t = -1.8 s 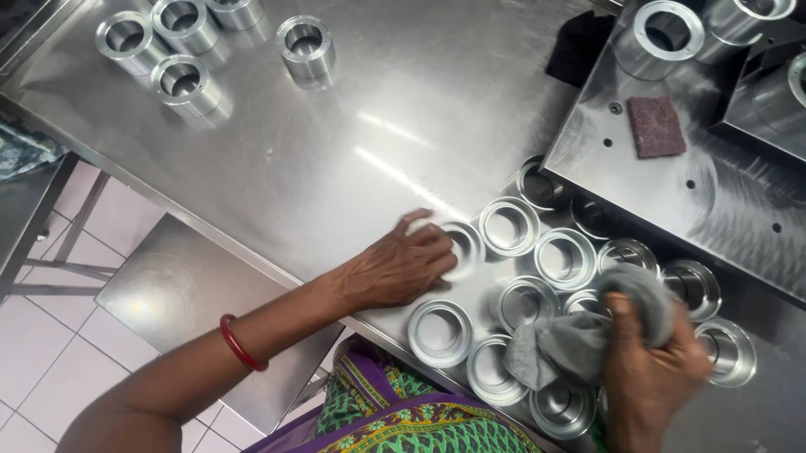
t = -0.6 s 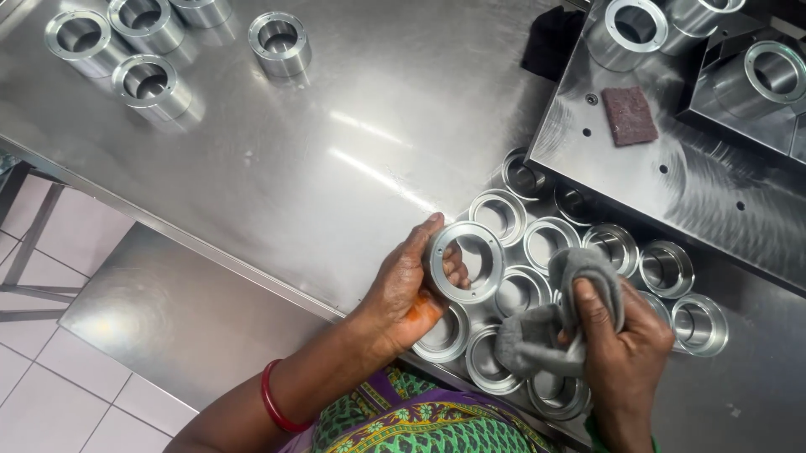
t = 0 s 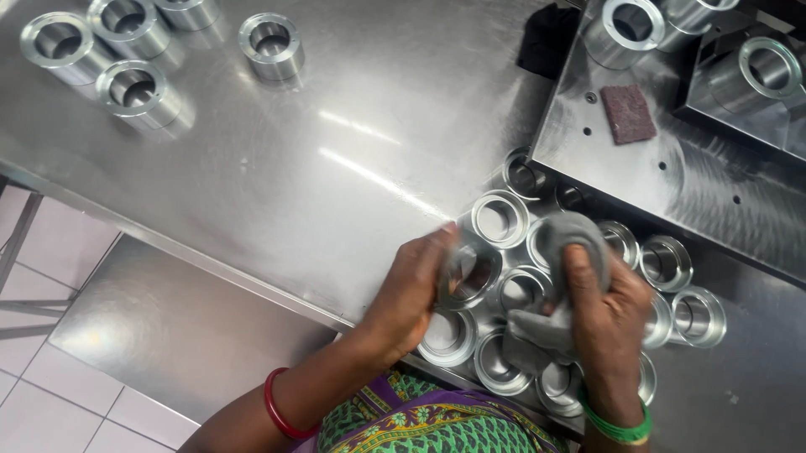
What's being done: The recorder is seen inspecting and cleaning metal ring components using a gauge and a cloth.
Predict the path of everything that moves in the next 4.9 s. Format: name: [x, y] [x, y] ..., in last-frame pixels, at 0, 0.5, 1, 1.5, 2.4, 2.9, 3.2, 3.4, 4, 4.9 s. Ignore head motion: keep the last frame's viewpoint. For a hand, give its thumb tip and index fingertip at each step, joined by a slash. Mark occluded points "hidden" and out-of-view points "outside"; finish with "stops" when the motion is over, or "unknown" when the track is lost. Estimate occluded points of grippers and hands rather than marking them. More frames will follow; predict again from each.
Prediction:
grey cloth: [557, 287] [534, 304] [535, 314] [627, 339] [478, 292] [562, 328] [520, 348] [517, 317] [498, 301] [616, 337]
shiny metal ring: [466, 268] [568, 327] [531, 283] [303, 121] [270, 90] stops
shiny metal ring: [499, 220] [499, 220] [499, 220] [499, 220] [488, 260] [498, 275] [529, 314] [516, 309] [486, 261] [327, 116]
left hand: [447, 229]/[455, 262] [541, 259]/[535, 276] [461, 219]/[513, 253] [386, 174]/[379, 129] [460, 219]/[471, 238] [476, 228]/[480, 244] [510, 233]/[533, 250] [517, 233]/[526, 242] [439, 219]/[496, 223] [417, 305]/[433, 284]
right hand: [575, 251]/[558, 249] [564, 263]/[529, 283] [514, 323]/[555, 305] [716, 323]/[686, 342] [478, 333]/[483, 306] [568, 305]/[553, 303] [573, 260]/[526, 275] [548, 254]/[520, 273] [496, 289]/[518, 271] [693, 340]/[674, 345]

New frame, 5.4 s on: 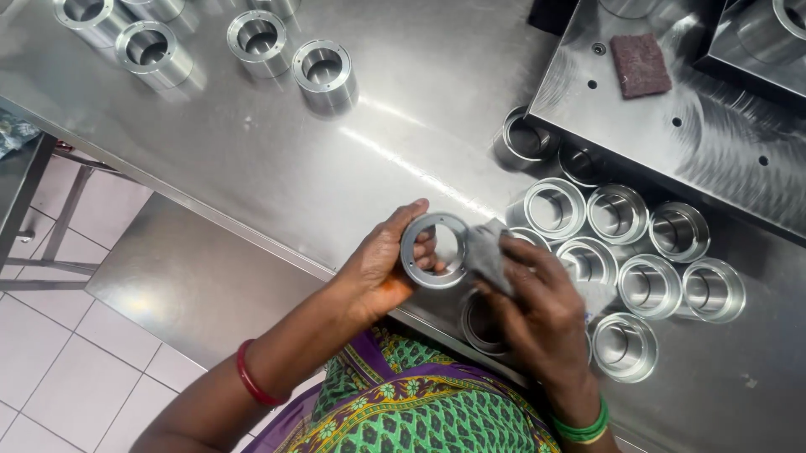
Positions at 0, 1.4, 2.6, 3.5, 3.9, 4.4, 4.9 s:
grey cloth: [491, 258] [520, 320] [640, 293] [571, 271] [484, 235] [519, 299] [589, 267]
shiny metal ring: [437, 250] [540, 264] [321, 120] [266, 91] stops
shiny metal ring: [528, 137] [528, 137] [528, 137] [496, 231] [506, 216] [479, 216] [471, 210]
left hand: [424, 201]/[424, 227] [531, 225]/[522, 231] [372, 165]/[356, 125] [500, 203]/[486, 221] [471, 173]/[490, 194] [453, 176]/[459, 200] [448, 171]/[455, 199]
right hand: [489, 285]/[499, 257] [540, 237]/[524, 265] [674, 289]/[685, 299] [562, 267]/[573, 246] [480, 286]/[487, 249] [526, 298]/[524, 277] [607, 241]/[599, 245]

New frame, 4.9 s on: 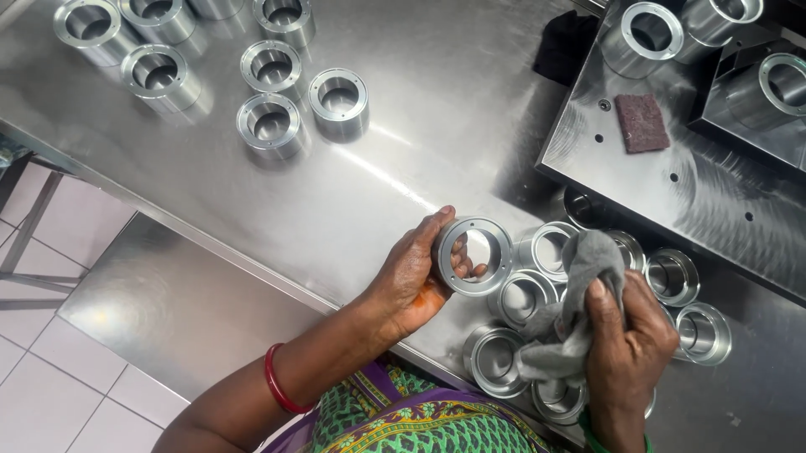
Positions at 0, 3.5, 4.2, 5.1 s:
grey cloth: [577, 308] hidden [469, 286] [514, 394]
shiny metal ring: [474, 255] [282, 120] stops
shiny metal ring: [496, 361] [485, 339] [491, 271] [534, 334]
left hand: [447, 208]/[453, 236] [464, 375]/[458, 348] [446, 234]/[466, 257] [509, 250]/[538, 286]

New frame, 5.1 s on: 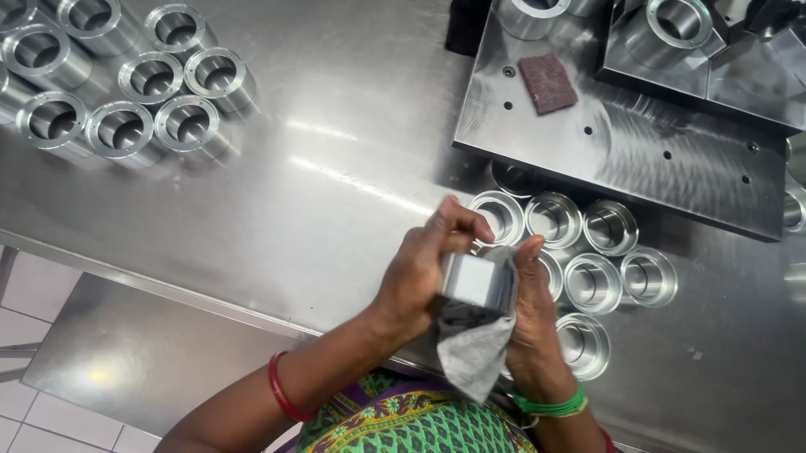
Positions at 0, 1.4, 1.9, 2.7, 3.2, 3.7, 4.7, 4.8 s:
grey cloth: [479, 342] [549, 312] [475, 297] [474, 356] [456, 351] [649, 320] [450, 265] [483, 239]
shiny metal ring: [476, 282] [261, 136] stops
shiny metal ring: hidden [437, 262] [445, 281] [468, 322] [440, 278] [352, 222] [296, 177] [296, 177]
shiny metal ring: [495, 219] [495, 219] [495, 219] [495, 219] [495, 219] [495, 219] [446, 272] [445, 279]
left hand: [444, 208]/[483, 236] [468, 301]/[455, 281] [423, 230]/[434, 250] [443, 243]/[474, 251] [406, 230]/[451, 233] [382, 237]/[368, 200] [422, 222]/[441, 237] [426, 229]/[447, 247]
right hand: [531, 241]/[477, 277] [549, 279]/[559, 274] [471, 318]/[470, 288] [504, 252]/[477, 281] [516, 261]/[470, 263] [730, 312]/[693, 308] [450, 308]/[443, 271] [453, 281]/[462, 247]

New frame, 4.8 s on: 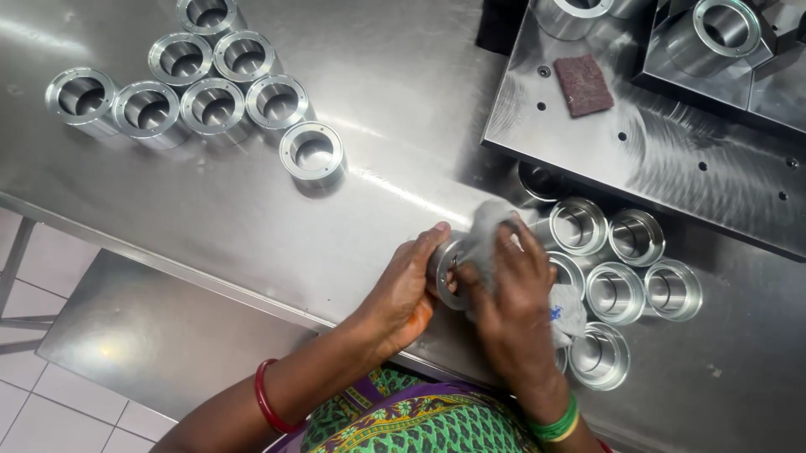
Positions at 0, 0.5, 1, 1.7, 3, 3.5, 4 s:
grey cloth: [494, 239] [483, 336] [518, 296] [662, 343] [467, 255] [505, 359] [488, 350]
shiny metal ring: [456, 271] [478, 300] [483, 275] [369, 136] [294, 140] stops
shiny metal ring: [559, 278] [559, 278] [559, 278] [559, 278] [466, 262] [496, 314] [510, 274]
left hand: [437, 225]/[457, 245] [470, 235]/[486, 249] [439, 236]/[485, 245] [392, 157]/[375, 117] [441, 222]/[468, 240] [469, 237]/[496, 266] [464, 211]/[509, 237]
right hand: [460, 280]/[472, 245] [520, 255]/[493, 284] [497, 292]/[522, 262] [789, 343]/[720, 335] [458, 298]/[464, 259] [541, 259]/[493, 285] [588, 263]/[516, 254]

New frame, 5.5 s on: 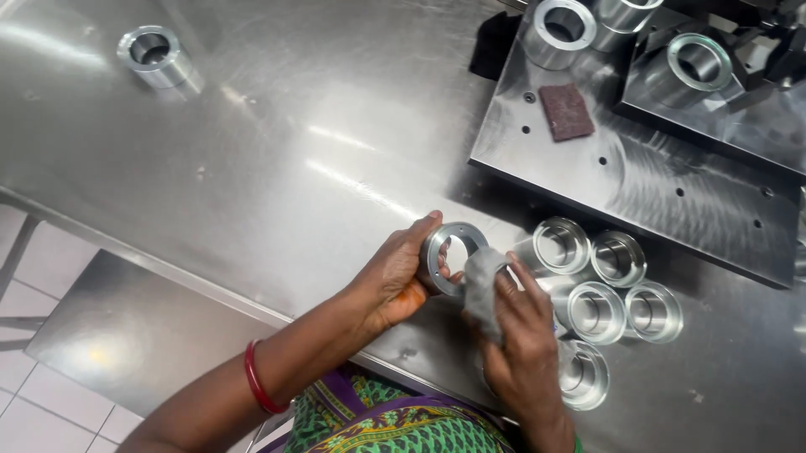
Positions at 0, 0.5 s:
grey cloth: [485, 287] [544, 304]
shiny metal ring: [455, 258] [466, 290]
left hand: [438, 214]/[449, 237] [446, 235]/[456, 267]
right hand: [482, 315]/[488, 280] [554, 271]/[548, 261]

